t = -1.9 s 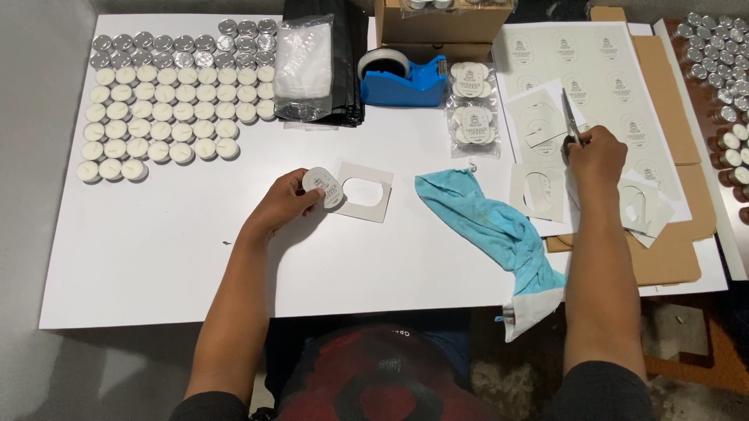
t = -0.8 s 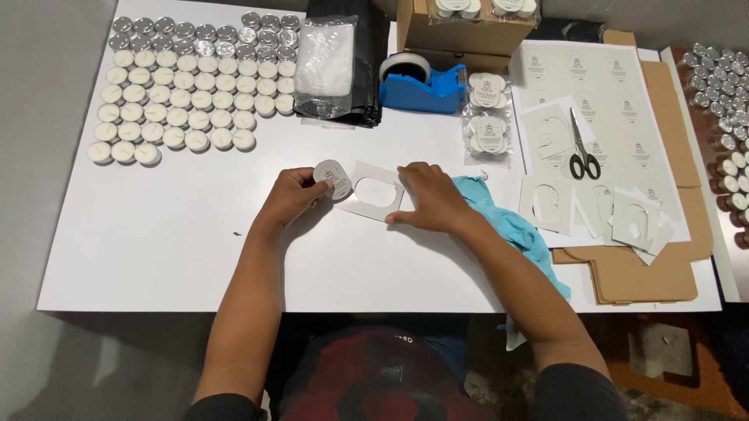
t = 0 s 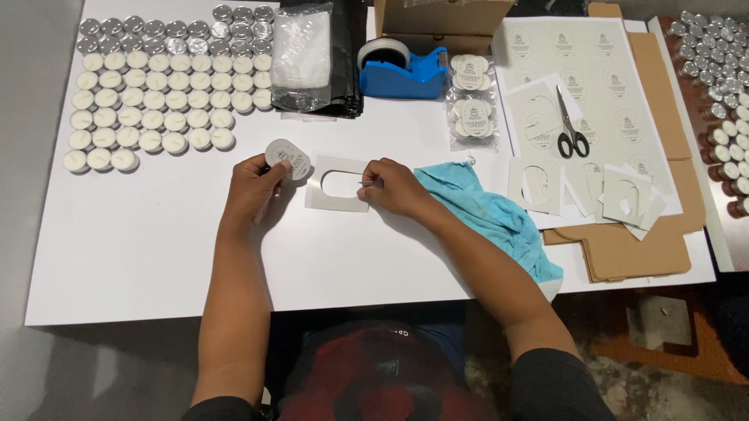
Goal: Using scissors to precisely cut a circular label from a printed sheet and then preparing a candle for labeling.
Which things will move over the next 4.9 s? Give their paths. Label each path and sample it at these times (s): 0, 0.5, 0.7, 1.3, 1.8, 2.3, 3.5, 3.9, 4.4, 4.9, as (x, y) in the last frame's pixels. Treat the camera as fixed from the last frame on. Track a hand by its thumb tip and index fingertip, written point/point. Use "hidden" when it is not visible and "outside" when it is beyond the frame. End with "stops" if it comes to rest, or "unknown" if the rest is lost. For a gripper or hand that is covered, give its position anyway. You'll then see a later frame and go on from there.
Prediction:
oval printed label: (288, 159) (286, 157) (286, 157) (284, 157) (301, 163) (307, 168) (481, 128) stops
paper square with oval hole: (341, 184) (469, 132) (600, 155) (602, 200) stops
left hand: (288, 168)/(290, 162) (287, 166)/(286, 158) (285, 163)/(289, 159) (284, 162)/(288, 164) (300, 170)/(296, 167) (308, 174)/(303, 170) (288, 147)/(286, 146) (299, 116)/(299, 106) (225, 139)/(207, 131) (136, 165)/(109, 157)
right hand: (367, 193)/(368, 186) (486, 160)/(501, 161) (594, 183)/(611, 189) (606, 218)/(641, 217) (441, 156)/(441, 154) (324, 174)/(323, 172) (490, 136)/(499, 129) (455, 157)/(460, 147) (423, 200)/(422, 185) (427, 200)/(419, 188)

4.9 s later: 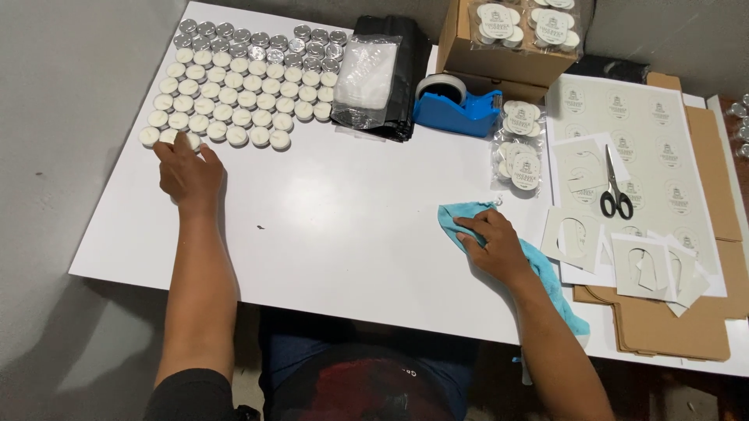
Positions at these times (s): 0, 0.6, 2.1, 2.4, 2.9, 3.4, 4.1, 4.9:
light blue cloth: (534, 264) (552, 257) (524, 216) (518, 218) (521, 211) (518, 208) (516, 208) (525, 206)
white tealight candle: (191, 141) (216, 163) (401, 197) (401, 194) (396, 192) stops
left hand: (203, 152)/(183, 141) (221, 166)/(204, 159) (396, 206)/(392, 166) (394, 202)/(394, 173) (400, 198)/(401, 181) (400, 205)/(405, 187) (397, 198)/(399, 183) (389, 194)/(399, 187)
right hand: (462, 233)/(456, 221) (456, 228)/(453, 214) (418, 192)/(402, 178) (417, 192)/(404, 179) (408, 203)/(395, 186) (412, 203)/(399, 185) (407, 205)/(401, 179) (409, 206)/(403, 178)

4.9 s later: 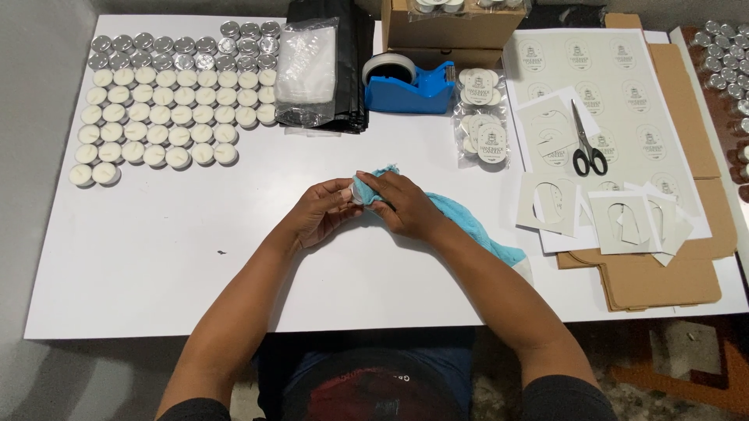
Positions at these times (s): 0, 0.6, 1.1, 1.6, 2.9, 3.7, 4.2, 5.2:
light blue cloth: (456, 216) (458, 220) (494, 222) (506, 221) (500, 219) (499, 216) (501, 217) (499, 222)
white tealight candle: (355, 192) (361, 179) (382, 150) (429, 131) stops
white tealight candle: (104, 173) (104, 173) (104, 173) (104, 173) (104, 173) (98, 179) (107, 178) (244, 171)
left hand: (349, 193)/(359, 183) (363, 185)/(358, 168) (386, 158)/(375, 139) (432, 141)/(423, 113) (249, 198)/(226, 188) (115, 180)/(81, 175) (119, 179)/(99, 174) (253, 175)/(232, 165)
right hand: (371, 203)/(360, 173) (369, 199)/(368, 178) (416, 197)/(417, 185) (425, 200)/(423, 188) (423, 199)/(422, 187) (426, 200)/(424, 189) (425, 200)/(424, 189) (421, 201)/(418, 185)

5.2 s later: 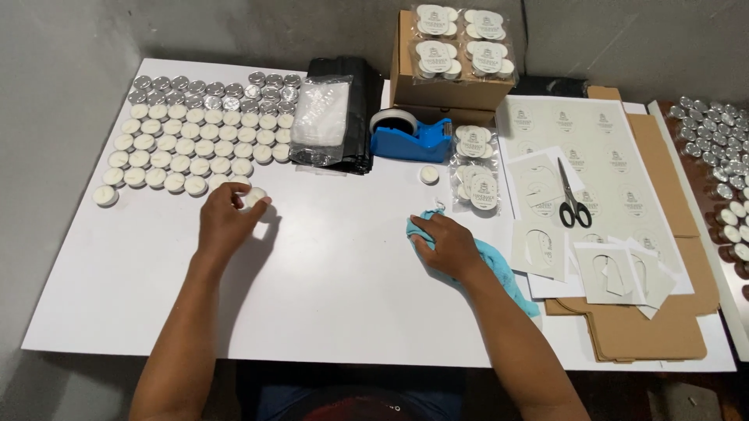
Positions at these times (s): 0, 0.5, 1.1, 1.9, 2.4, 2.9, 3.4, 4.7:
light blue cloth: (489, 262) (469, 259) (468, 263) (465, 263) (462, 263) (460, 264) (460, 262) (475, 263)
white tealight candle: (255, 198) (363, 218) (372, 236) (377, 231) (374, 236) (378, 235) (371, 237) (387, 216)
left hand: (263, 202)/(245, 192) (366, 231)/(360, 212) (376, 249)/(375, 229) (374, 241)/(371, 217) (378, 246)/(377, 230) (377, 247)/(375, 219) (376, 237)/(382, 225) (391, 228)/(386, 205)
right hand: (417, 237)/(414, 222) (394, 229)/(389, 221) (385, 240)/(377, 224) (387, 234)/(379, 216) (381, 246)/(372, 224) (387, 238)/(376, 218) (382, 247)/(370, 229) (394, 243)/(398, 235)

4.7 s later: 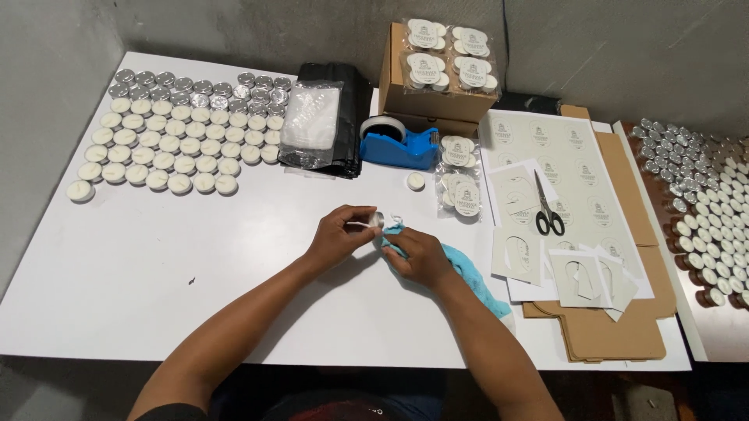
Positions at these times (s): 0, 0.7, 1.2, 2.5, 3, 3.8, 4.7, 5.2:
white tealight candle: (376, 221) (394, 181) stops
white tealight candle: (80, 191) (80, 191) (80, 191) (80, 191) (78, 191) (158, 194) (368, 232) (371, 235)
left hand: (380, 232)/(375, 210) (396, 190)/(389, 164) (391, 197)/(381, 171) (103, 216)/(69, 211) (99, 196)/(64, 194) (171, 200)/(148, 191) (364, 244)/(364, 227) (369, 244)/(369, 226)
right hand: (382, 247)/(386, 239) (393, 251)/(396, 245) (393, 251)/(396, 245) (394, 249)/(396, 246) (393, 249)/(396, 246) (395, 250)/(396, 246) (392, 236)/(385, 223) (381, 245)/(374, 231)

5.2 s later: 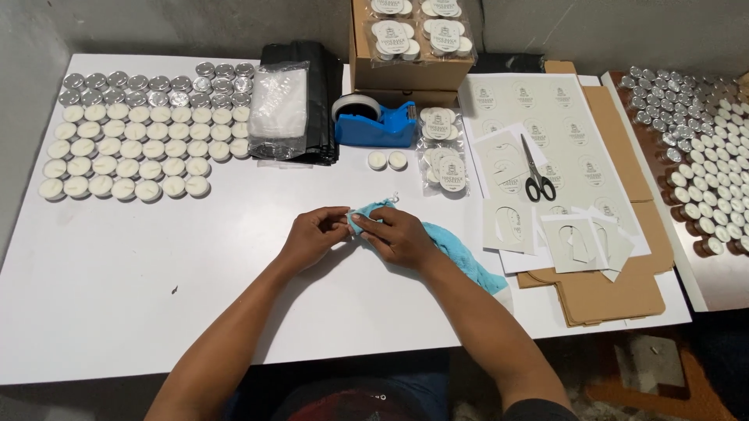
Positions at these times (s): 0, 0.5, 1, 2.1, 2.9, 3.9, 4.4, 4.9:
light blue cloth: (447, 244) (444, 247) (446, 247) (444, 248) (443, 247) (464, 246) (454, 251) (454, 250)
white tealight candle: (352, 222) (349, 228) (353, 226) (354, 219) (354, 225) (382, 183) (394, 179) (394, 179)
left hand: (351, 233)/(351, 213) (353, 238)/(355, 221) (355, 237)/(353, 221) (351, 230)/(350, 209) (348, 221)/(357, 217) (384, 194)/(377, 175) (396, 189)/(387, 172) (364, 204)/(354, 188)
right hand: (363, 232)/(354, 219) (359, 236)/(350, 215) (363, 233)/(354, 214) (360, 232)/(353, 204) (359, 233)/(350, 216) (380, 243)/(385, 235) (419, 227)/(421, 220) (413, 228)/(418, 223)

